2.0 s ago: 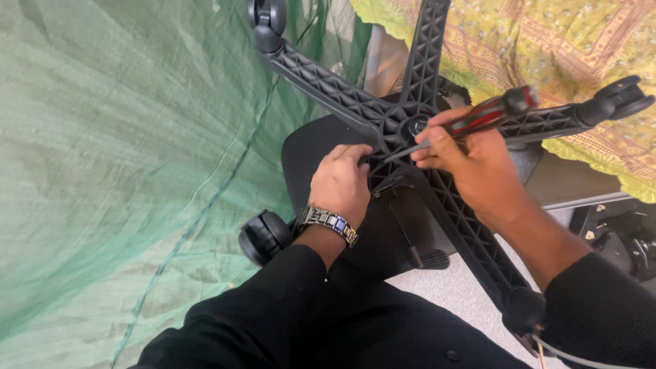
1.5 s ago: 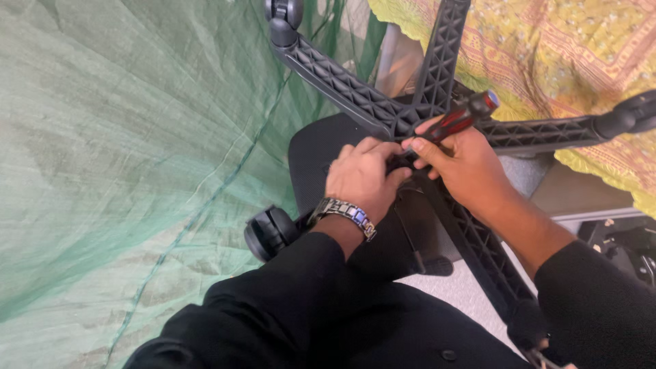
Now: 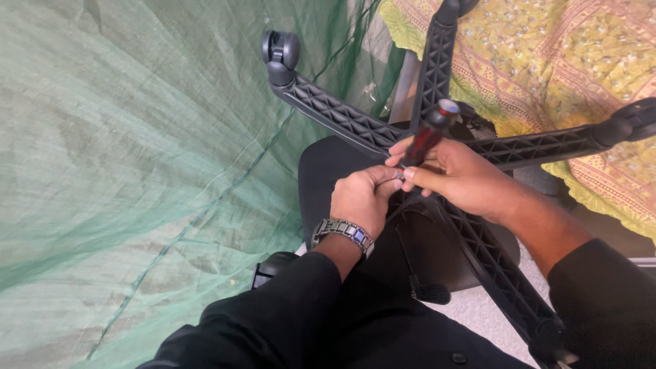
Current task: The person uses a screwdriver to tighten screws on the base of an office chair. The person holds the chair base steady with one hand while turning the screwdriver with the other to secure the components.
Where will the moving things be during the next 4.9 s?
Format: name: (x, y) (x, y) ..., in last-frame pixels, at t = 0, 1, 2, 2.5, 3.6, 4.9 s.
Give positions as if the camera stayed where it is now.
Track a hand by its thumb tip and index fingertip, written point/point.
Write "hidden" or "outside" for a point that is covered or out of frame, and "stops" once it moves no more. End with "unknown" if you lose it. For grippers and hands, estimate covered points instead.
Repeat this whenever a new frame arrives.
right hand: (407, 174)/(395, 159) (398, 174)/(400, 167) (398, 181)/(390, 167) (398, 181)/(398, 174) (401, 185)/(403, 179) (409, 179)/(397, 168)

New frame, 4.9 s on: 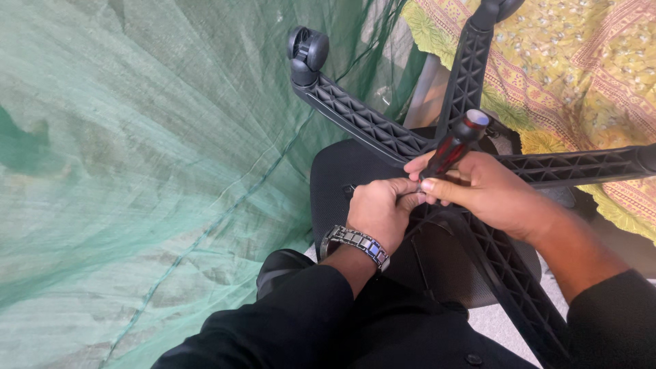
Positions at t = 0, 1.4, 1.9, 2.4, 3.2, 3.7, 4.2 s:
right hand: (428, 188)/(416, 176) (414, 192)/(417, 184) (427, 193)/(412, 174) (425, 189)/(415, 178) (426, 187)/(417, 177) (416, 189)/(419, 185) (423, 186)/(417, 176)

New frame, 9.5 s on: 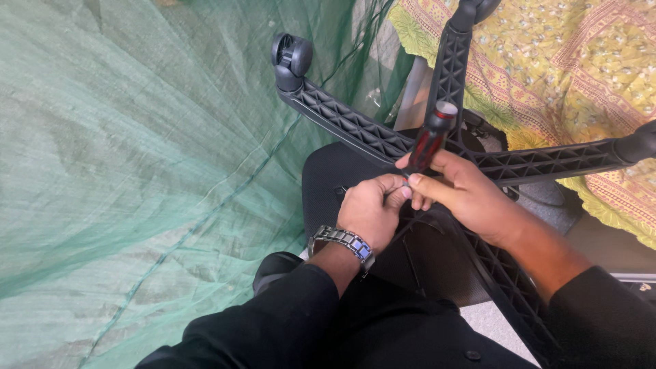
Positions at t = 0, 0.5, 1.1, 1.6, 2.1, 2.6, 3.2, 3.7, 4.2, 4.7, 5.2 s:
red and black screwdriver: (426, 147) (425, 154) (429, 149) (429, 150) (439, 155) (434, 151) (424, 155) (432, 154) (427, 150) (426, 151) (436, 154)
right hand: (412, 183)/(400, 171) (409, 188)/(405, 173) (406, 186)/(400, 172) (411, 186)/(399, 178) (401, 188)/(407, 185) (409, 186)/(405, 174) (406, 188)/(401, 175) (405, 188)/(406, 175) (412, 186)/(400, 167) (411, 187)/(403, 173) (403, 189)/(404, 186)

